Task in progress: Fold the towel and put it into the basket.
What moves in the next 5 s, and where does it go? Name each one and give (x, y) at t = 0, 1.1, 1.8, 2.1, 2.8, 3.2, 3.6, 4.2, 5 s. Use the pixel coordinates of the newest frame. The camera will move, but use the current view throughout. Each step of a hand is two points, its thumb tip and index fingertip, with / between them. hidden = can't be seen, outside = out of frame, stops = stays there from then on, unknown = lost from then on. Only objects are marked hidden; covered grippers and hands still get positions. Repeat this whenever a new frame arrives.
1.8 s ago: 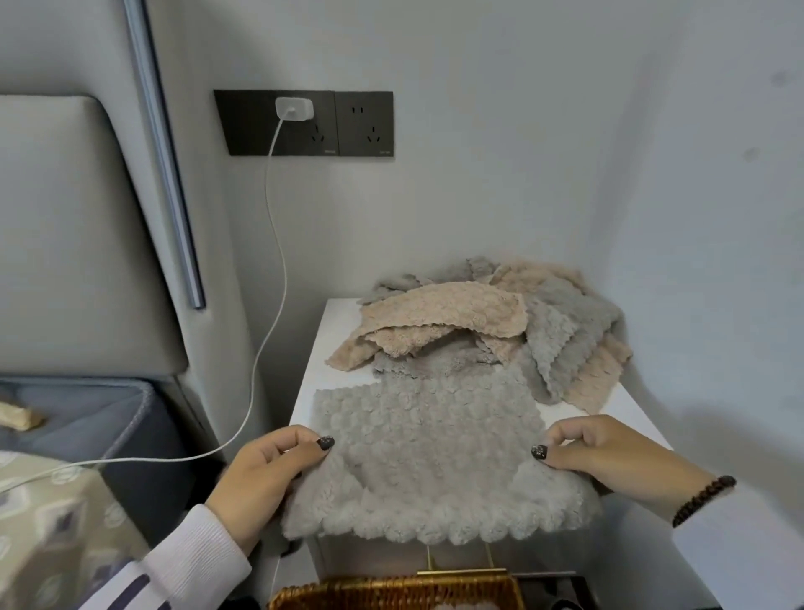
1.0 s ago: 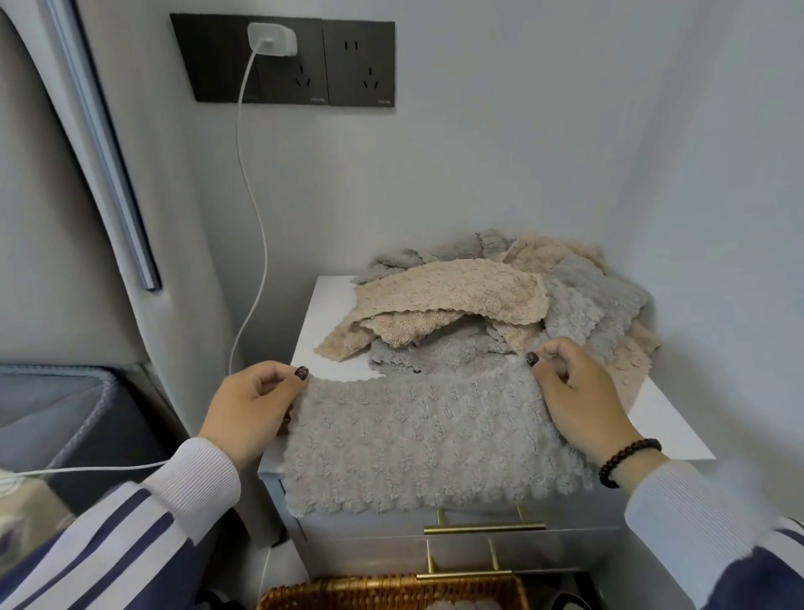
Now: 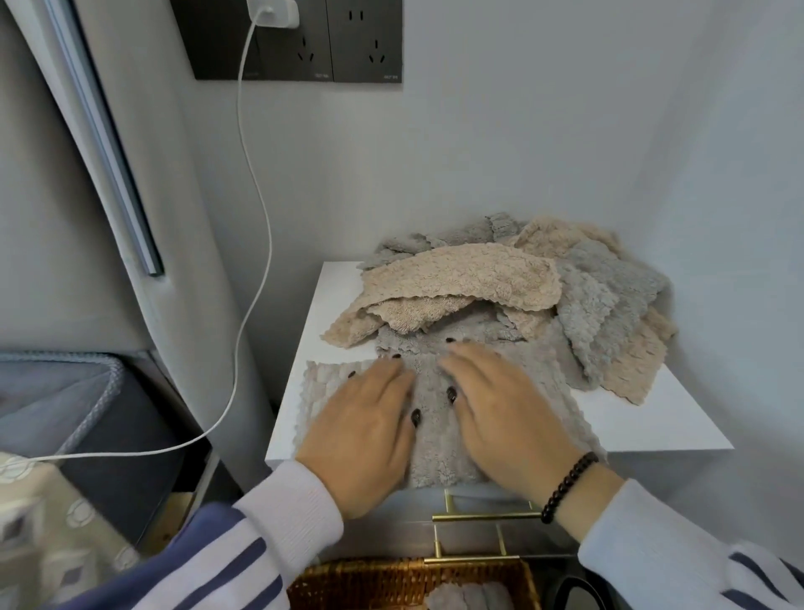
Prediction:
gray textured towel: (436, 415) (438, 417) (473, 373) (464, 361) (431, 385) (418, 395) (411, 383) (422, 464) (409, 385)
left hand: (416, 412)/(413, 369) (367, 489)/(415, 417) (345, 319)/(356, 321) (349, 281)/(353, 314) (404, 311)/(425, 331) (417, 322)/(428, 336) (350, 324)/(381, 325) (418, 382)/(400, 390) (351, 422)/(357, 379)
right hand: (459, 392)/(445, 363) (501, 457)/(449, 389) (587, 323)/(578, 318) (586, 279)/(607, 321) (443, 338)/(443, 310) (439, 365)/(411, 316) (430, 338)/(429, 332) (405, 428)/(414, 392) (450, 409)/(457, 392)

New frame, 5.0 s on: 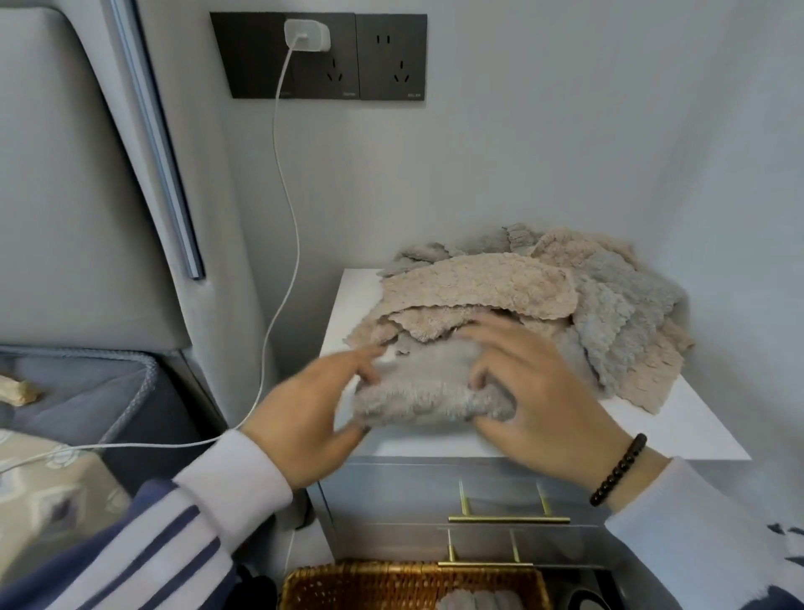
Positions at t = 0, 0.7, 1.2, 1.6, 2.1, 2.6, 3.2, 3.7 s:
gray textured towel: (430, 387) (434, 420) (439, 406) (432, 395) (428, 397) (423, 412) (423, 545) outside
left hand: (374, 421)/(381, 380) (362, 494)/(408, 426) (392, 417)/(372, 425) (385, 374)/(358, 409) (396, 383)/(413, 367) (421, 473)/(412, 376) (393, 551)/(406, 508) outside
right hand: (469, 411)/(476, 395) (485, 504)/(446, 424) (468, 422)/(472, 405) (472, 365)/(507, 388) (466, 371)/(445, 357) (425, 461)/(432, 372) (457, 578)/(442, 512) outside

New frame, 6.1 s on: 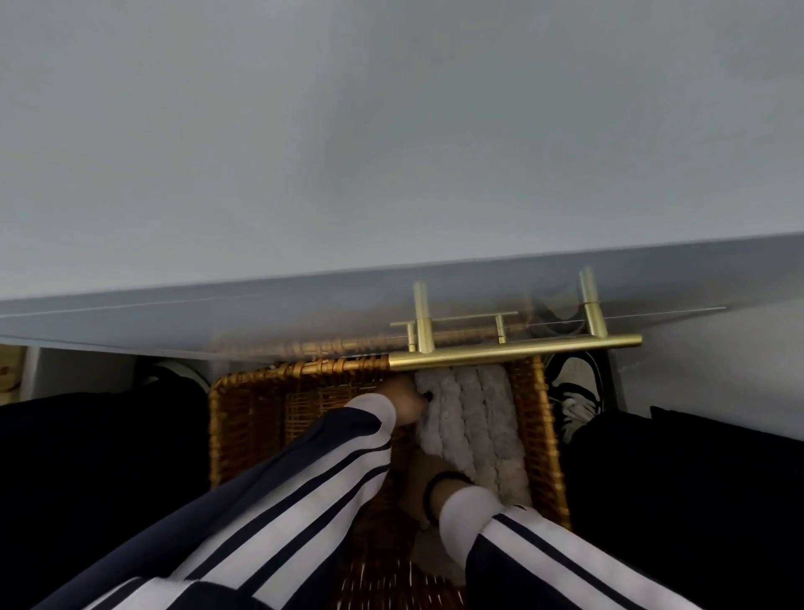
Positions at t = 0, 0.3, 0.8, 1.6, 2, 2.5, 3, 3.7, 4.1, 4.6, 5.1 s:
gray textured towel: (436, 413) (415, 417) (407, 428) (402, 397) stops
left hand: (422, 395)/(419, 399) (409, 406)/(400, 410) (381, 410)/(389, 410) (351, 417)/(379, 356) unknown
right hand: (397, 477)/(406, 450) (385, 496)/(387, 480) (417, 509)/(421, 501) (474, 428)/(462, 331) unknown

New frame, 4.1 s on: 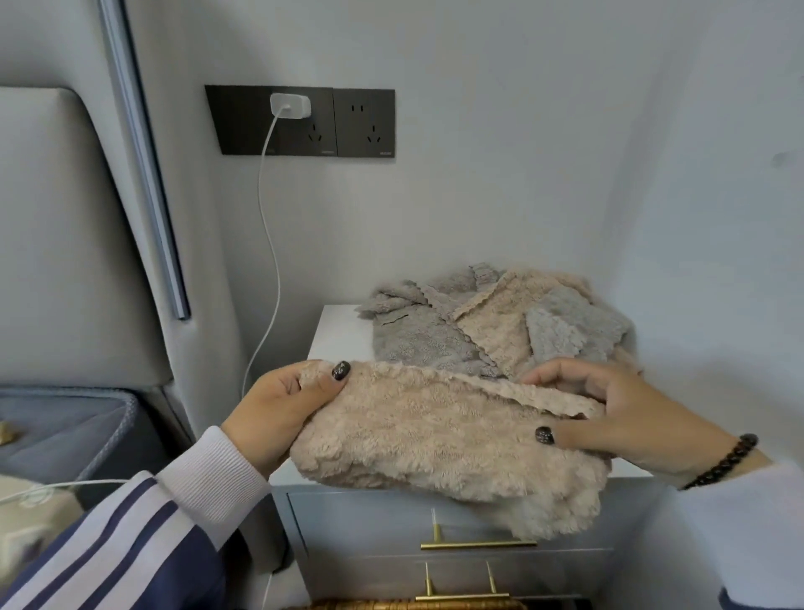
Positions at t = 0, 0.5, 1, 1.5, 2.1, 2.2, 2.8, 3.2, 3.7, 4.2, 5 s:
beige textured towel: (450, 438) (441, 389) (448, 332) (424, 462) (425, 449) (424, 450) (427, 410) (427, 415) (426, 416) (424, 391) (430, 418)
left hand: (354, 374)/(358, 384) (359, 322)/(352, 346) (330, 340)/(328, 352) (377, 454)/(389, 426) (372, 417)/(344, 368) (367, 404)/(335, 354) (358, 329)/(348, 330) (334, 353)/(335, 342) (345, 343)/(336, 336) (359, 325)/(360, 313) (321, 431)/(333, 427)
right hand: (526, 438)/(515, 393) (520, 306)/(518, 304) (596, 358)/(573, 350) (463, 443)/(443, 409) (467, 405)/(498, 355) (473, 391)/(507, 343) (497, 307)/(490, 310) (509, 319)/(506, 312) (510, 338)/(510, 332) (481, 316)/(483, 308) (535, 422)/(526, 408)

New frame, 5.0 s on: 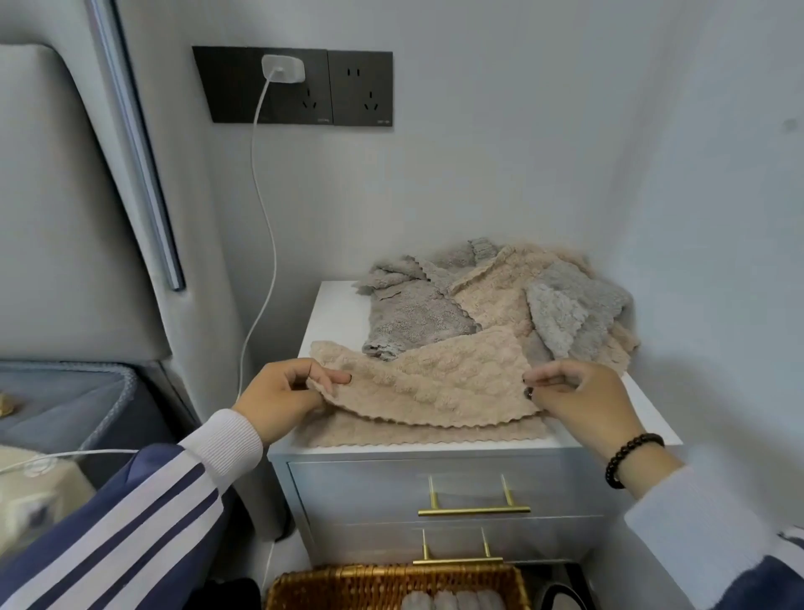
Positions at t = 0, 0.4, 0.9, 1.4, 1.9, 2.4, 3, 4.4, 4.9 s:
beige textured towel: (427, 390) (418, 395) (417, 395) (419, 399) (436, 394) (436, 399) (417, 401) (436, 406) (460, 406)
left hand: (319, 403)/(331, 398) (292, 422)/(315, 428) (321, 408)/(322, 401) (326, 427)/(330, 383) (365, 384)/(346, 336) (364, 414)/(341, 362) (388, 397)/(380, 349) (356, 366)/(345, 366) (373, 383)/(370, 379)
right hand: (530, 394)/(522, 380) (513, 417)/(509, 403) (522, 423)/(509, 402) (495, 356)/(519, 348) (504, 346)/(511, 346) (526, 344)/(531, 351) (410, 397)/(418, 352) (525, 322)/(542, 350) (558, 320)/(580, 355)

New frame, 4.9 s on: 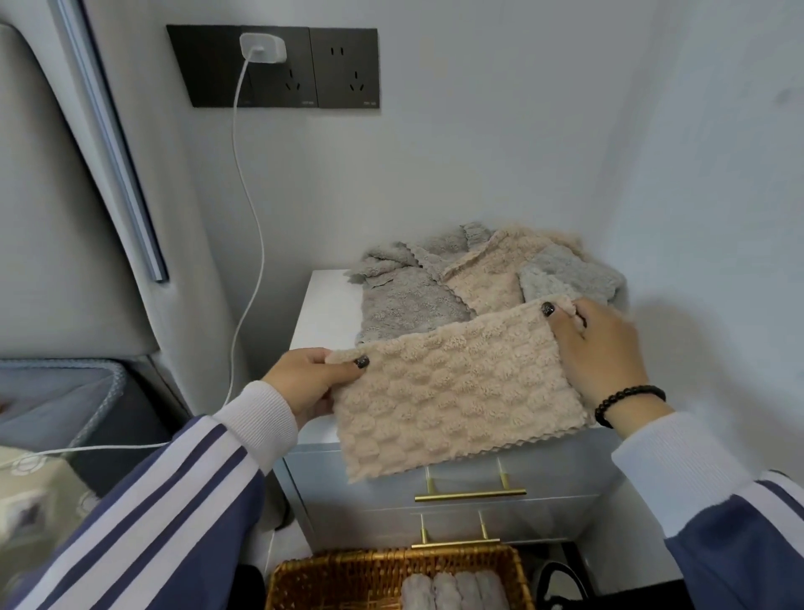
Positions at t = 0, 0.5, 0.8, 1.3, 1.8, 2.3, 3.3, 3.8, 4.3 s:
beige textured towel: (455, 392) (428, 378) (408, 374) (385, 387) (420, 411) (408, 387) (402, 411) (401, 407) (403, 388)
left hand: (367, 371)/(363, 367) (403, 339)/(393, 351) (382, 329)/(411, 337) (353, 336)/(369, 338) (422, 399)/(407, 356) (364, 335)/(370, 305) (367, 474)/(379, 392) (354, 455)/(384, 416) (365, 399)/(359, 402)
right hand: (552, 303)/(575, 338) (458, 325)/(457, 313) (413, 360)/(409, 321) (422, 363)/(396, 327) (431, 354)/(450, 335) (428, 378)/(444, 358) (408, 464)/(405, 365) (454, 458)/(418, 408) (435, 394)/(444, 395)

